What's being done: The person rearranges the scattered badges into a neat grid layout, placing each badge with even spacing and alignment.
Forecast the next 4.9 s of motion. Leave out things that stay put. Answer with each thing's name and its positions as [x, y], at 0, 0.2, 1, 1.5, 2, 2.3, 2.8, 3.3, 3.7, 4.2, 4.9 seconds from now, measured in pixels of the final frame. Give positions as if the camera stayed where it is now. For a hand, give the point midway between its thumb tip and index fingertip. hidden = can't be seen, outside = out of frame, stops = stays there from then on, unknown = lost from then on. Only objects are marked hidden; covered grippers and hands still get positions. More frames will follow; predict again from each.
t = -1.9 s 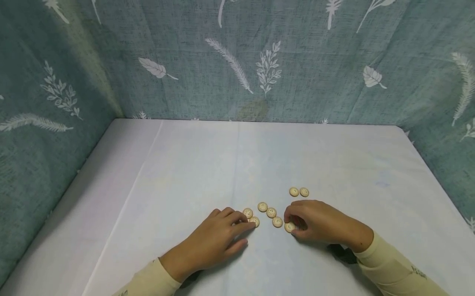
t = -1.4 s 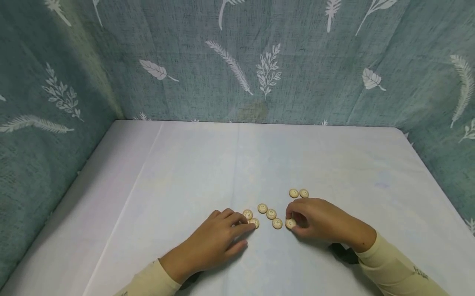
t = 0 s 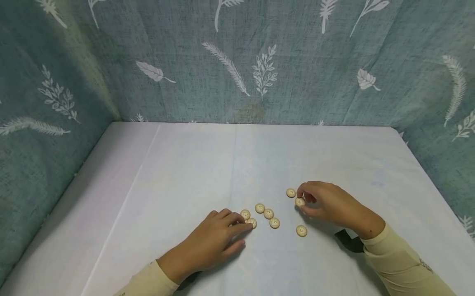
round cream button badge: [300, 202] [301, 201] [305, 196] [306, 196] [308, 196] stops
right hand: [294, 204] [295, 202] [298, 198] [300, 196] [303, 197] stops

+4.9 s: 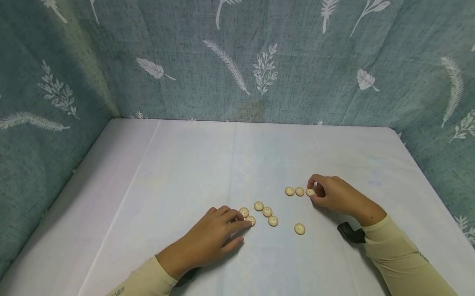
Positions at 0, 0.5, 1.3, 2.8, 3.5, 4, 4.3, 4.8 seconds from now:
right hand: [302, 192] [303, 192] [301, 193] [292, 227] [293, 229] [293, 228] stops

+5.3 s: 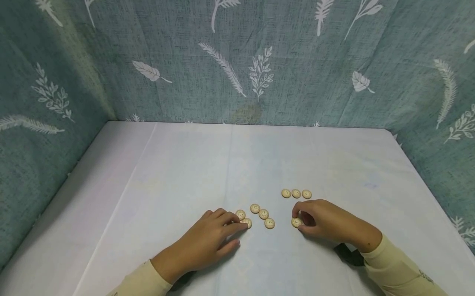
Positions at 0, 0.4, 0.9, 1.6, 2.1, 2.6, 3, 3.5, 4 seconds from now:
round cream button badge: [296, 222] [299, 219] [300, 218] [302, 216] [304, 212] [307, 209] stops
right hand: [291, 224] [293, 220] [293, 218] [296, 216] [298, 213] [300, 209] stops

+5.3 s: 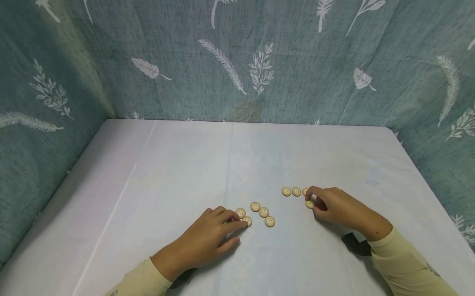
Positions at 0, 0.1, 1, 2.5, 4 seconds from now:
right hand: [303, 204] [303, 204] [295, 210] [267, 218] [264, 223]

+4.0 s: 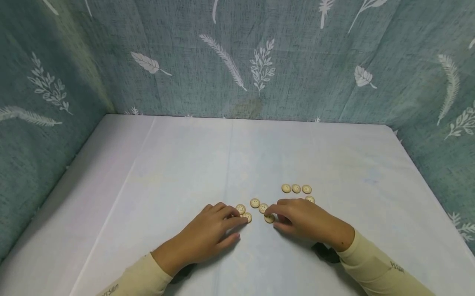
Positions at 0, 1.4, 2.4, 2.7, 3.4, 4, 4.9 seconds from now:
round cream button badge: [269, 218] [271, 218] [274, 220] [276, 219] [282, 212] [286, 207] [293, 202]
right hand: [264, 220] [264, 219] [268, 219] [270, 218] [276, 211] [280, 206] [286, 202]

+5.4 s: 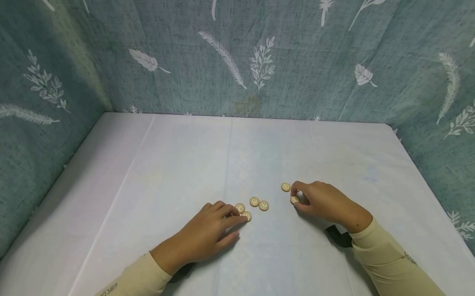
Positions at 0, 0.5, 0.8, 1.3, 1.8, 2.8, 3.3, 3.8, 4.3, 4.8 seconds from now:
right hand: [288, 201] [290, 201] [290, 200] [290, 200] [290, 200] [281, 202] [271, 200] [262, 199] [258, 205] [257, 208]

